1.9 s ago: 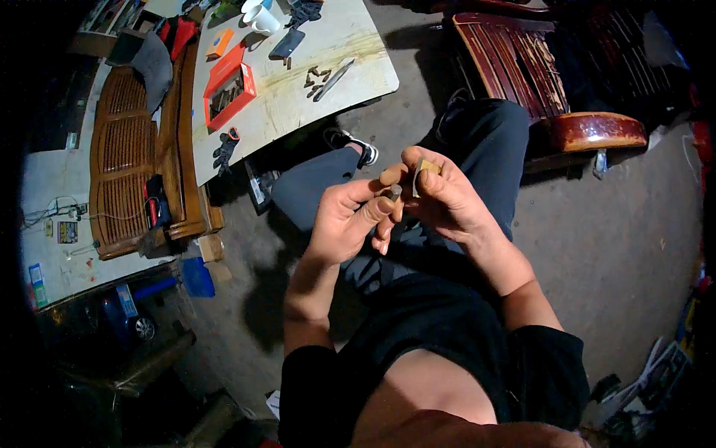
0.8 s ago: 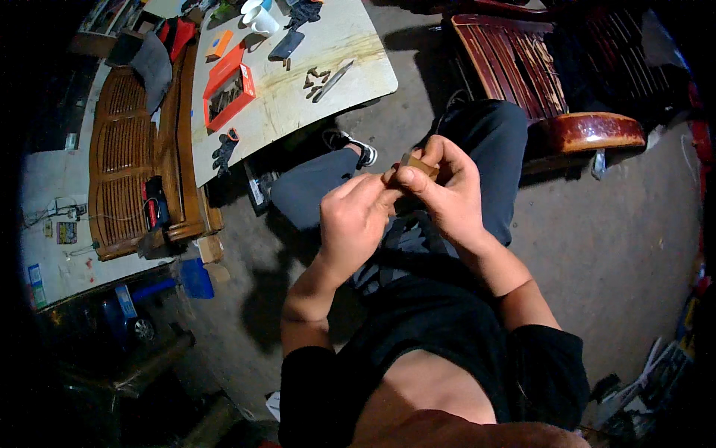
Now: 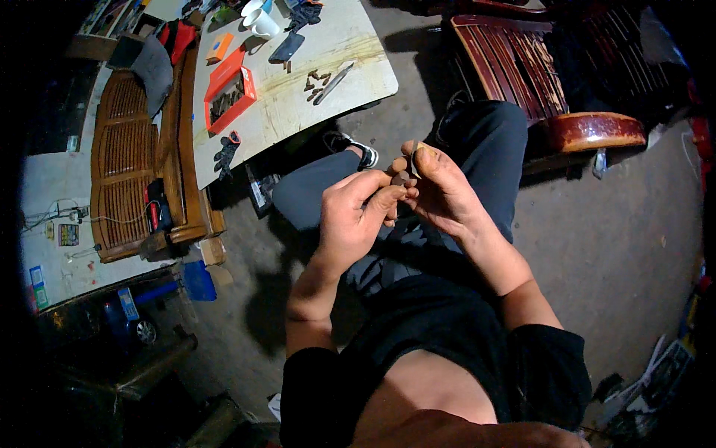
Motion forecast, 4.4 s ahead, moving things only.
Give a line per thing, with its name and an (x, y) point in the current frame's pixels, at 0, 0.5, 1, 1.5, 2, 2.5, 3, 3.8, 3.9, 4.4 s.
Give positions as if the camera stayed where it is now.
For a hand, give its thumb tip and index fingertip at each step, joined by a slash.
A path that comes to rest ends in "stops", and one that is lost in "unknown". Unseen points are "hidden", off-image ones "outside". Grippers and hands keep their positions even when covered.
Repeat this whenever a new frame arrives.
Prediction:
small piece of sandpaper: (415, 159) (423, 173) (417, 170) (418, 170) (414, 171) (424, 160) (423, 175) stops
left hand: (401, 187)/(398, 190) (400, 199)/(404, 205) (395, 191)/(397, 196) (388, 188)/(392, 189) (391, 190)/(395, 191) (395, 196)/(400, 197) (395, 194)/(399, 194) (396, 196)/(391, 202) (394, 192)/(390, 191) (393, 193)/(389, 190)
right hand: (428, 145)/(405, 158) (415, 177)/(427, 174) (395, 175)/(415, 175) (400, 169)/(419, 173) (397, 170)/(418, 178) (420, 155)/(421, 165) (414, 176)/(420, 172) (407, 187)/(407, 181) (403, 183)/(404, 179) (406, 176)/(408, 176)

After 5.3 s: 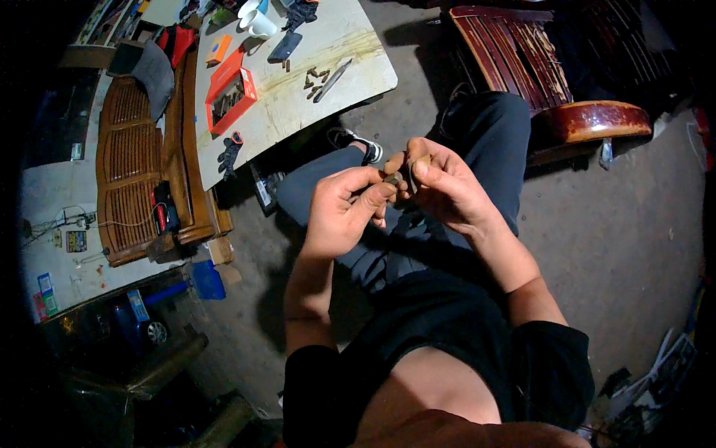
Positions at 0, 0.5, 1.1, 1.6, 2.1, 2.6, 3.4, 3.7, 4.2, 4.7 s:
rusty hex bolt: (392, 180) (395, 186) (399, 185) (400, 177) (409, 185) (405, 177) (399, 172) (403, 168) stops
small piece of sandpaper: (416, 171) (423, 175) (428, 177) (434, 169) (441, 176) (440, 169) (433, 165) (432, 160) (435, 165) (430, 152)
left hand: (388, 185)/(390, 195) (393, 188)/(391, 201) (395, 194)/(396, 204) (394, 180)/(404, 193) (403, 190)/(403, 203) (403, 183)/(400, 176) (397, 179)/(390, 176) (398, 173)/(394, 165) (401, 176)/(396, 171) (398, 169)/(396, 166)
right hand: (420, 163)/(410, 168) (406, 179)/(411, 177) (407, 182)/(412, 180) (433, 168)/(431, 172) (423, 183)/(426, 179) (414, 170)/(421, 167) (422, 164)/(420, 167) (410, 158)/(413, 161) (412, 159)/(414, 159) (410, 149)/(411, 151)

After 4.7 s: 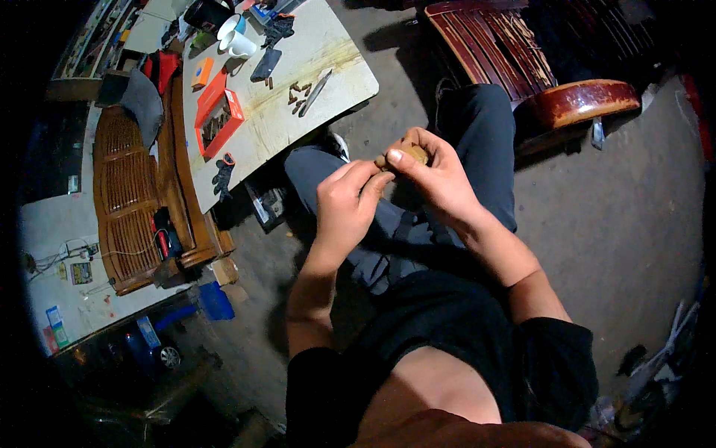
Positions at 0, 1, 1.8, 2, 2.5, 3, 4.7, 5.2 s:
rusty hex bolt: (387, 168) (392, 176) (387, 171) (392, 169) (391, 169) (395, 182) (392, 174) (384, 172)
small piece of sandpaper: (413, 155) (426, 166) (422, 164) (424, 157) (417, 154) (431, 165) (414, 161) (407, 148)
left hand: (384, 175)/(381, 172) (388, 179)/(384, 176) (385, 173)/(382, 169) (392, 173)/(389, 168) (389, 175)/(385, 169) (392, 187)/(396, 184) (391, 177)/(391, 177) (381, 178)/(384, 174)
right hand: (392, 154)/(395, 156) (402, 165)/(410, 166) (396, 162)/(403, 163) (398, 152)/(404, 155) (399, 149)/(400, 158) (410, 164)/(414, 166) (423, 138)/(396, 157) (411, 152)/(392, 155)

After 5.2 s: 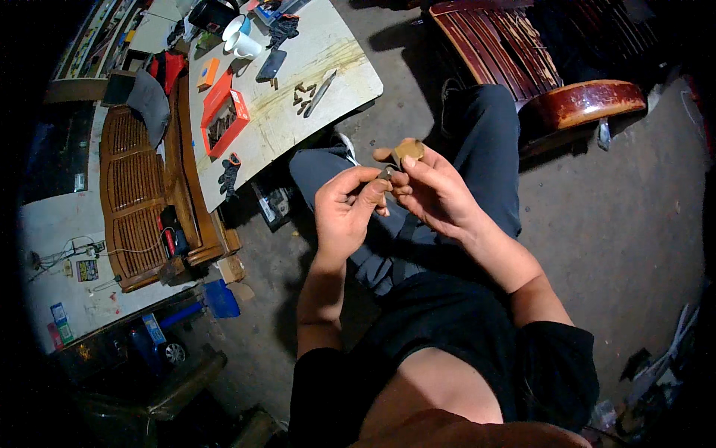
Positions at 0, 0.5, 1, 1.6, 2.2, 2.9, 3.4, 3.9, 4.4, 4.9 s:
rusty hex bolt: (385, 175) (370, 180) (365, 181) (365, 172) (367, 174) (376, 179) (384, 183) (396, 192) (389, 190) (380, 186)
small piece of sandpaper: (407, 151) (404, 193) (390, 198) (380, 181) (389, 186) (398, 192) (399, 210) (391, 213) (385, 211) (386, 202)
left hand: (382, 181)/(385, 177) (369, 186)/(372, 180) (364, 183)/(366, 178) (364, 179)/(370, 172) (369, 179)/(375, 176) (374, 184)/(372, 181) (382, 189)/(379, 186) (391, 196)/(382, 185) (380, 194)/(376, 183) (373, 188)/(369, 178)
right hand: (410, 156)/(392, 159) (402, 195)/(407, 182) (397, 192)/(399, 180) (394, 184)/(396, 171) (351, 199)/(340, 192) (414, 202)/(414, 191) (408, 212)/(407, 194) (399, 204)/(399, 181) (392, 197)/(387, 185) (390, 188)/(380, 177)

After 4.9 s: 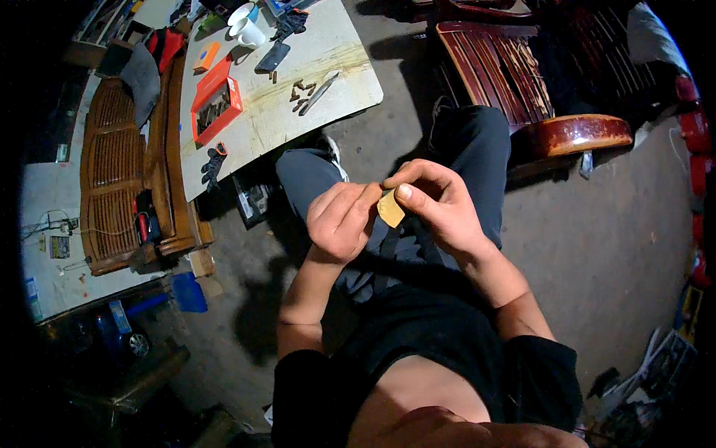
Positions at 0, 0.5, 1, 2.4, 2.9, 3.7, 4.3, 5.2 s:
rusty hex bolt: (384, 193) (391, 198) (393, 198) hidden (389, 206) (390, 209) stops
small piece of sandpaper: (390, 208) (387, 223) (387, 219) (393, 186) (395, 229) (394, 227) (399, 232) (401, 236)
left hand: (376, 194)/(375, 183) (388, 200)/(382, 188) (384, 204)/(383, 189) (374, 183)/(375, 172) (394, 206)/(389, 197) (389, 218)/(389, 210) (387, 214)/(390, 207) (382, 223)/(396, 229)
right hand: (397, 195)/(386, 184) (396, 211)/(388, 187) (397, 207)/(390, 184) (400, 171)/(385, 175) (405, 223)/(396, 192) (400, 218)/(396, 205) (401, 211)/(396, 203) (411, 238)/(417, 215)

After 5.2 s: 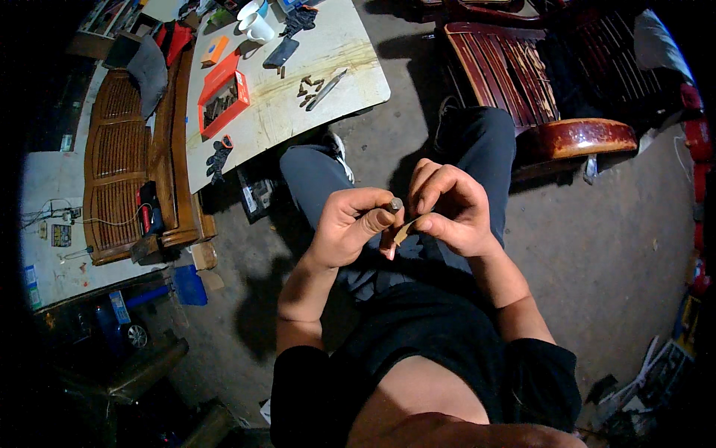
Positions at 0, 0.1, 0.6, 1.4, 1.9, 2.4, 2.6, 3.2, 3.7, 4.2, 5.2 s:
rusty hex bolt: (393, 206) (394, 206) (403, 214) (403, 227) (403, 224) (403, 211) (402, 208) (397, 199) hidden hidden hidden
small piece of sandpaper: (405, 230) (405, 231) (402, 237) (408, 239) (417, 237) (415, 223) (409, 213) (417, 206) (402, 205) (407, 184) (404, 202)
left hand: (387, 216)/(400, 223) (389, 215)/(399, 224) (400, 222)/(399, 216) (391, 226)/(405, 239) (399, 226)/(400, 224) (399, 216)/(398, 210) (389, 208)/(395, 201) (394, 204)/(390, 195) (382, 204)/(389, 196) (391, 193)/(389, 189) (394, 199)/(398, 192)
right hand: (415, 232)/(422, 210) (415, 231)/(422, 211) (409, 234)/(418, 211) (409, 237)/(404, 220) (417, 231)/(402, 212) (412, 207)/(402, 205) (410, 198)/(403, 201) (423, 189)/(410, 187) (407, 194)/(400, 199) (414, 173)/(405, 184) (412, 195)/(405, 195)

